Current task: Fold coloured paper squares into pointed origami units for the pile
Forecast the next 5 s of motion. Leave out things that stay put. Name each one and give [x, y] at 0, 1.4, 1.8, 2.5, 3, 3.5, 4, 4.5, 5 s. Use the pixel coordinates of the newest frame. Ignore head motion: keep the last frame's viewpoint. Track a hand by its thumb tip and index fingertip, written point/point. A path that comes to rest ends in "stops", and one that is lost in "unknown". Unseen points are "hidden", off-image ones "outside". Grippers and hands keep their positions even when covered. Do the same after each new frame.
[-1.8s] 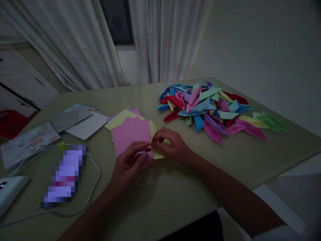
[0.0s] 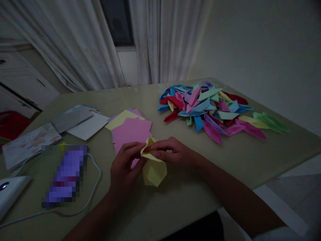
yellow origami paper: [153, 164] [156, 173] [156, 171] [163, 172] [162, 177] [165, 177] [164, 177] [163, 173] [167, 174]
left hand: [145, 156]/[145, 145] [148, 153]/[149, 150] [149, 153]/[148, 151] [151, 152]/[152, 152] [152, 154]/[150, 152] [156, 158]/[155, 160] [155, 158]/[154, 158] [153, 156]/[151, 157] [154, 156]/[157, 155]
right hand: [153, 156]/[146, 154] [151, 147]/[150, 147] [150, 152]/[151, 149] [151, 156]/[153, 152] [151, 150]/[153, 151] [151, 155]/[154, 150] [150, 155]/[153, 152] [153, 157]/[155, 155] [153, 154]/[153, 154]

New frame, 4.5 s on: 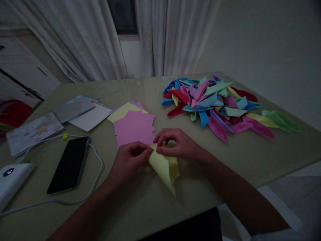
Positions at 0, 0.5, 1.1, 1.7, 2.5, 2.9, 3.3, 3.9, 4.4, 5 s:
yellow origami paper: [165, 167] [169, 169] [169, 172] [166, 173] [159, 165] [155, 155] [155, 130] [152, 137] [157, 143] [155, 148]
left hand: [156, 150]/[154, 151] [157, 150]/[160, 149] [158, 151]/[157, 152] [154, 146]/[154, 149] [150, 144]/[150, 145] [140, 137]/[140, 139] [143, 138]/[139, 137] [150, 146]/[145, 129] [156, 157]/[145, 129] [157, 157]/[152, 137]
right hand: [156, 151]/[158, 150] [156, 148]/[156, 148] [155, 149]/[157, 148] [155, 149]/[156, 145] [155, 145]/[153, 146] [154, 145]/[155, 145] [164, 126]/[165, 119] [157, 142]/[158, 125] [160, 159]/[150, 130] [155, 157]/[148, 131]

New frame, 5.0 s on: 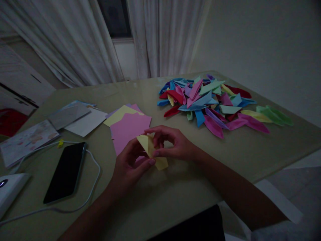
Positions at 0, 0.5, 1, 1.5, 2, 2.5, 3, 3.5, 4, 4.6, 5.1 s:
yellow origami paper: [152, 150] [160, 158] [162, 158] [160, 155] [160, 153] [160, 154] [158, 158] [159, 157] [155, 153] [147, 132] [152, 131]
left hand: [154, 159]/[149, 139] [157, 163]/[148, 140] [152, 154]/[146, 144] [144, 145]/[141, 142] [150, 150]/[143, 140] [150, 150]/[150, 147] [146, 147]/[142, 145] [146, 144]/[143, 143] [143, 143]/[142, 144] [137, 138]/[130, 136] [140, 140]/[136, 135]
right hand: [152, 158]/[144, 133] [151, 149]/[154, 140] [152, 146]/[156, 143] [155, 142]/[159, 138] [151, 151]/[155, 145] [151, 146]/[153, 146] [150, 147]/[154, 142] [149, 144]/[152, 143] [150, 146]/[152, 147] [158, 129]/[161, 130] [162, 125]/[164, 121]

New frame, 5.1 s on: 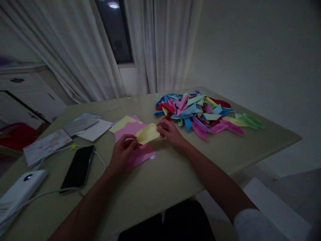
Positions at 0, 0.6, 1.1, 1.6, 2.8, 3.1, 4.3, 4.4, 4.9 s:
left hand: [139, 140]/[135, 138] [139, 140]/[139, 140] [139, 140]/[138, 143] [141, 146]/[141, 141] [138, 144]/[140, 145] [137, 144]/[139, 144] [140, 143]/[140, 145] stops
right hand: [156, 129]/[158, 126] [154, 135]/[152, 132] [152, 135]/[154, 143] [153, 138]/[154, 139] [156, 142]/[152, 140] [154, 140]/[153, 141] [158, 134]/[153, 135] stops

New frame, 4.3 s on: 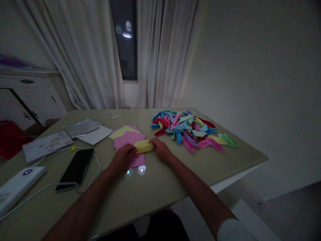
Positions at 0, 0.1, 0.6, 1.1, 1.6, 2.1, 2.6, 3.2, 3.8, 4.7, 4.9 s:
yellow origami paper: [143, 146] [143, 146] [144, 145] [144, 144] [144, 141] [143, 135] [145, 131] [146, 129] [141, 131] [144, 137] [145, 143]
left hand: [136, 150]/[136, 152] [136, 149]/[136, 151] [137, 148]/[135, 152] [137, 148]/[134, 149] [138, 149]/[138, 148] [137, 144]/[138, 141] [138, 137]/[139, 132] [139, 135]/[140, 132] [143, 146]/[142, 145] [137, 142]/[132, 131] [139, 144]/[138, 138]
right hand: [153, 144]/[148, 144] [154, 145]/[148, 144] [155, 145]/[150, 144] [154, 143]/[150, 142] [154, 143]/[150, 139] [152, 136]/[149, 134] [154, 132]/[150, 130] [156, 131]/[151, 129] [145, 140]/[147, 131] [149, 139]/[148, 139] [150, 140]/[150, 140]

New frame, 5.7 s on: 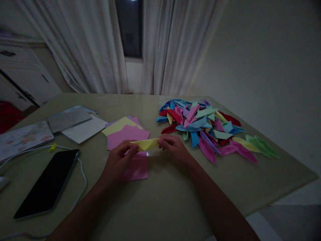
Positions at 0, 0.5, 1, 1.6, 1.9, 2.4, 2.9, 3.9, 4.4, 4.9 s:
left hand: [138, 145]/[140, 148] [138, 146]/[139, 143] [143, 155]/[143, 145] [140, 149]/[141, 145] [139, 147]/[142, 142] [137, 143]/[140, 140] [141, 151]/[140, 147] [141, 147]/[142, 149] [140, 145]/[141, 147] [140, 149]/[141, 147]
right hand: [157, 141]/[158, 146] [156, 140]/[153, 145] [154, 150]/[154, 145] [155, 151]/[156, 146] [155, 149]/[156, 144] [155, 152]/[154, 146] [156, 147]/[157, 149] [157, 140]/[156, 145] [155, 141]/[154, 145] [155, 144]/[156, 144]

